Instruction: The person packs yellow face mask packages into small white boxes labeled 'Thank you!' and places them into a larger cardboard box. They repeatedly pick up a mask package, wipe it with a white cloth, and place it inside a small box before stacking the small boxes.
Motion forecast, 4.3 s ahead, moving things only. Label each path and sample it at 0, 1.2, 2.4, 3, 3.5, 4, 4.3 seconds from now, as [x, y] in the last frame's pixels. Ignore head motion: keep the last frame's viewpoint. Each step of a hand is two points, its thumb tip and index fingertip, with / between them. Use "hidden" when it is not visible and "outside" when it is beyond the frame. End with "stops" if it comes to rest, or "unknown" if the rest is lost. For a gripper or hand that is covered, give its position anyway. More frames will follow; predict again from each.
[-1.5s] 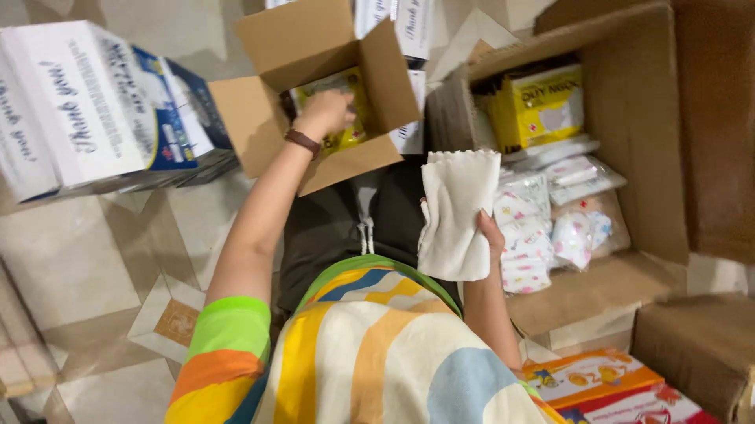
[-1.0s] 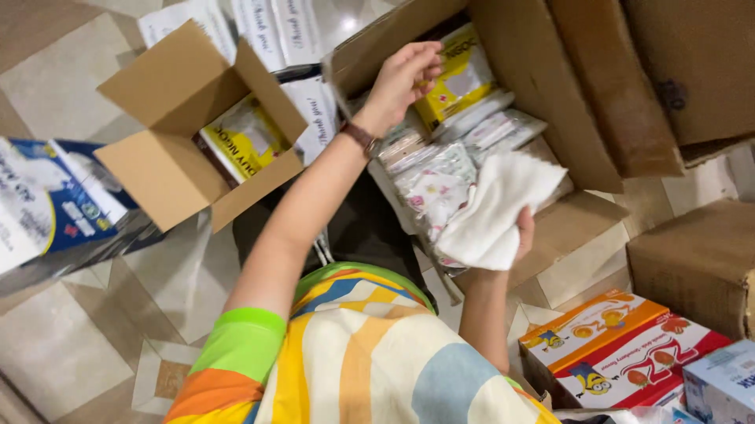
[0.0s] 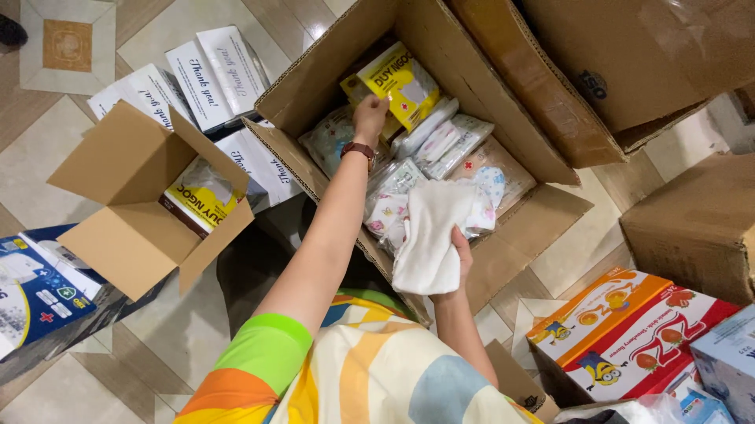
white cloth: [433, 236] [208, 308] [219, 295] [315, 288] [258, 257] [182, 339] [160, 307]
yellow face mask package: [399, 85] [263, 220] [192, 261] [244, 233] [230, 249] [229, 248] [198, 264]
left hand: [387, 96]/[385, 105] [229, 249]/[259, 221] [194, 265]/[211, 230] [201, 245]/[225, 223] [198, 259]/[221, 238] [199, 280]/[218, 248] [180, 286]/[191, 255]
right hand: [457, 229]/[425, 208] [220, 330]/[185, 314] [235, 328]/[213, 293] [294, 252]/[283, 242] [265, 277]/[261, 238] [196, 362]/[154, 355] [175, 323]/[137, 306]

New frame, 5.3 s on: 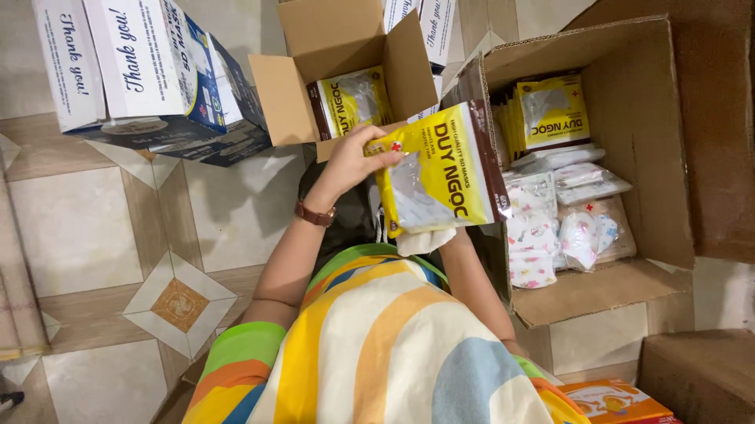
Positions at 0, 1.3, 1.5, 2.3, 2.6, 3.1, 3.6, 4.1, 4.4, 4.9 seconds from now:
white cloth: [425, 239] [452, 193] [450, 194] [584, 245] [565, 245] [563, 241] [565, 242] [552, 172] [442, 169] [379, 158]
yellow face mask package: [439, 168] [358, 114] [352, 115] [346, 97] stops
yellow face mask package: [552, 112] [552, 112] [552, 112] [552, 112] [548, 121] [543, 120] [574, 95] [505, 151] [447, 134] [429, 140]
left hand: [397, 158]/[386, 134] [341, 89]/[340, 86] [361, 131]/[365, 119] [581, 114]/[581, 106] [528, 140]/[516, 133] [524, 128]/[522, 129] [583, 101]/[581, 101] [481, 152]/[517, 132] [419, 126]/[458, 122] [382, 146]/[412, 129]
right hand: [453, 167]/[429, 153] [476, 175]/[450, 162] [475, 177]/[451, 161] [610, 248]/[591, 222] [595, 248]/[565, 223] [590, 243]/[558, 218] [595, 244]/[565, 220] [529, 188]/[583, 160] [419, 197]/[442, 166] [363, 188]/[365, 147]

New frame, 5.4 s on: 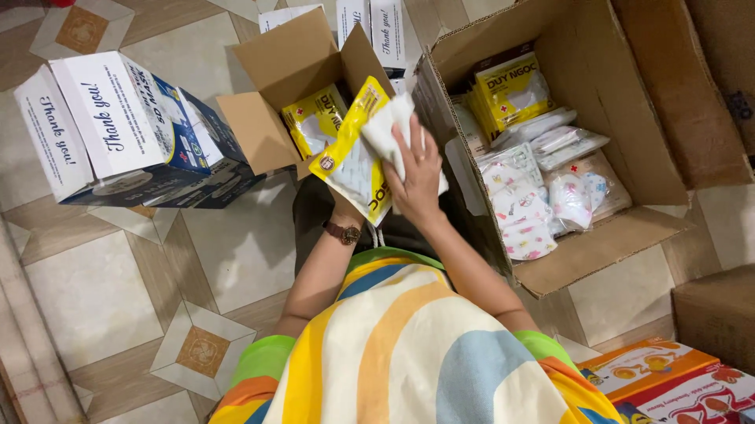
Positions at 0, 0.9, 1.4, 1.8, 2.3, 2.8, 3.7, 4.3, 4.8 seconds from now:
white cloth: [395, 135] [424, 218] [402, 125] [331, 195] [393, 136] [379, 156] [413, 180] [411, 173] [419, 173]
yellow face mask package: [356, 153] [375, 159] [371, 174] [355, 149] [373, 159] [423, 193] [295, 94] [322, 130] [328, 128]
left hand: [326, 139]/[361, 111] [331, 135]/[355, 123] [354, 146]/[376, 130] [324, 145]/[352, 125] [341, 153]/[371, 134] [431, 190]/[426, 143] [295, 71]/[283, 51] [323, 116]/[317, 100] [325, 147]/[327, 126]
right hand: [386, 164]/[393, 129] [419, 173]/[407, 174] [398, 151]/[409, 107] [331, 219]/[315, 191] [382, 151]/[391, 122] [440, 161]/[413, 139] [432, 160]/[402, 156] [430, 154]/[402, 151] [441, 153]/[415, 147]

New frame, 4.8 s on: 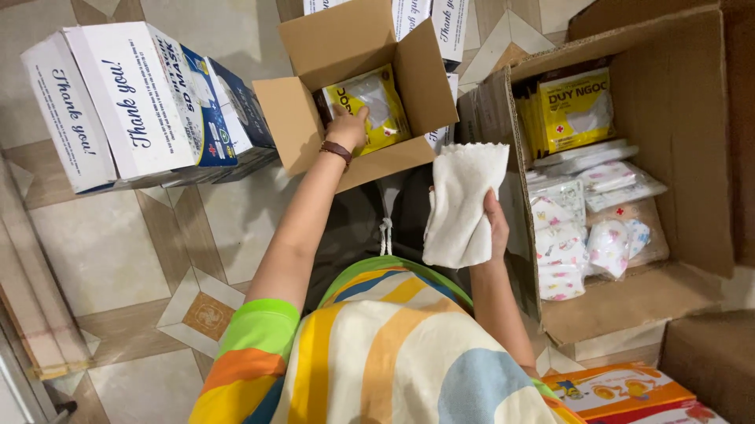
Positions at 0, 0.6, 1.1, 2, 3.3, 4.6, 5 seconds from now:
white cloth: [464, 204] [612, 274] [590, 270] [637, 262] [422, 183] [457, 251] [548, 219]
yellow face mask package: [573, 107] [573, 107] [591, 104] [640, 101] [450, 185] [437, 178] [441, 184]
left hand: [359, 132]/[364, 109] [557, 117]/[559, 106] [580, 96]/[577, 92] [631, 99]/[626, 100] [433, 163]/[491, 168] [404, 154]/[433, 151] [394, 160]/[425, 155]
right hand: [494, 192]/[464, 172] [657, 289]/[642, 244] [632, 273]/[603, 240] [674, 268]/[636, 234] [405, 212]/[408, 177] [467, 211]/[456, 193] [535, 223]/[559, 198]

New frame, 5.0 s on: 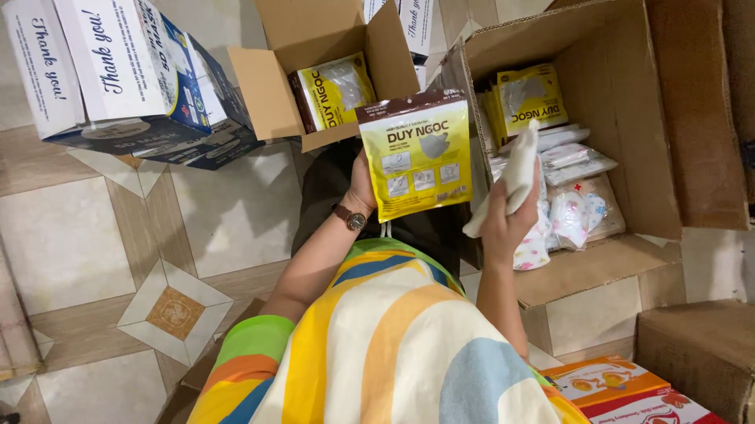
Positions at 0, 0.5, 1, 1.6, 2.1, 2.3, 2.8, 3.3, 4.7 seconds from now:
white cloth: [512, 177] [359, 181] [436, 126] [421, 114] [434, 176] [439, 181] [436, 185] [469, 193] [533, 225]
yellow face mask package: [415, 155] [407, 143] [408, 134] [449, 165] [347, 74] [337, 90] [336, 97] [331, 89] [330, 89]
yellow face mask package: [531, 99] [531, 99] [531, 99] [531, 99] [531, 99] [531, 99] [531, 99] [531, 99] [515, 108]
left hand: [372, 136]/[400, 130] [362, 142]/[398, 132] [394, 146]/[413, 122] [442, 214]/[467, 173] [339, 91]/[361, 63] [345, 104]/[367, 88] [350, 135]/[361, 101] [346, 112]/[363, 97] [525, 110]/[521, 112]
right hand: [500, 179]/[520, 159] [346, 206]/[339, 175] [425, 140]/[439, 115] [456, 153]/[432, 136] [455, 157]/[430, 151] [461, 164]/[440, 158] [459, 167]/[438, 161] [503, 181]/[477, 168] [569, 229]/[544, 206]

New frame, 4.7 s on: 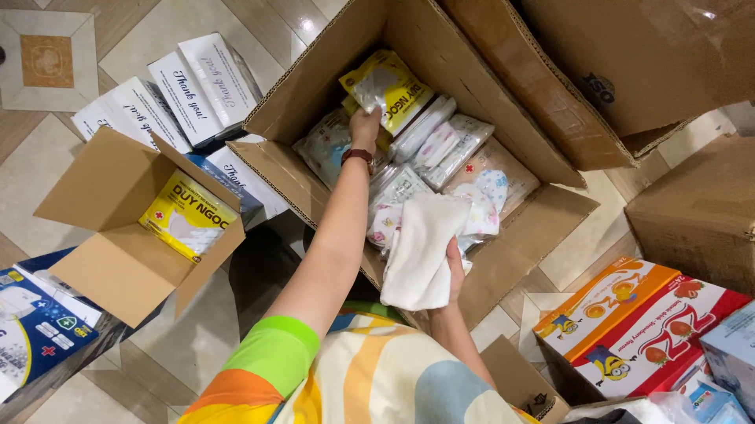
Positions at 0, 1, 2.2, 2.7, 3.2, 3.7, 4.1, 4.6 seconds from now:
white cloth: [422, 252] [262, 274] [260, 292] [327, 320] [299, 263] [220, 336] [180, 353] [275, 323]
yellow face mask package: [386, 90] [270, 241] [203, 286] [269, 282] [230, 294] [221, 296] [228, 266] [260, 293]
left hand: [380, 106]/[380, 108] [232, 249]/[269, 214] [176, 313]/[178, 269] [242, 296]/[202, 255] [209, 324]/[211, 290] [184, 321]/[205, 284] [207, 315]/[216, 277] [263, 343]/[212, 308]
right hand: [454, 240]/[426, 221] [270, 299]/[254, 279] [258, 305]/[255, 270] [278, 262]/[264, 249] [294, 270]/[293, 246] [231, 355]/[201, 339] [197, 371]/[154, 365] [253, 269]/[240, 251]

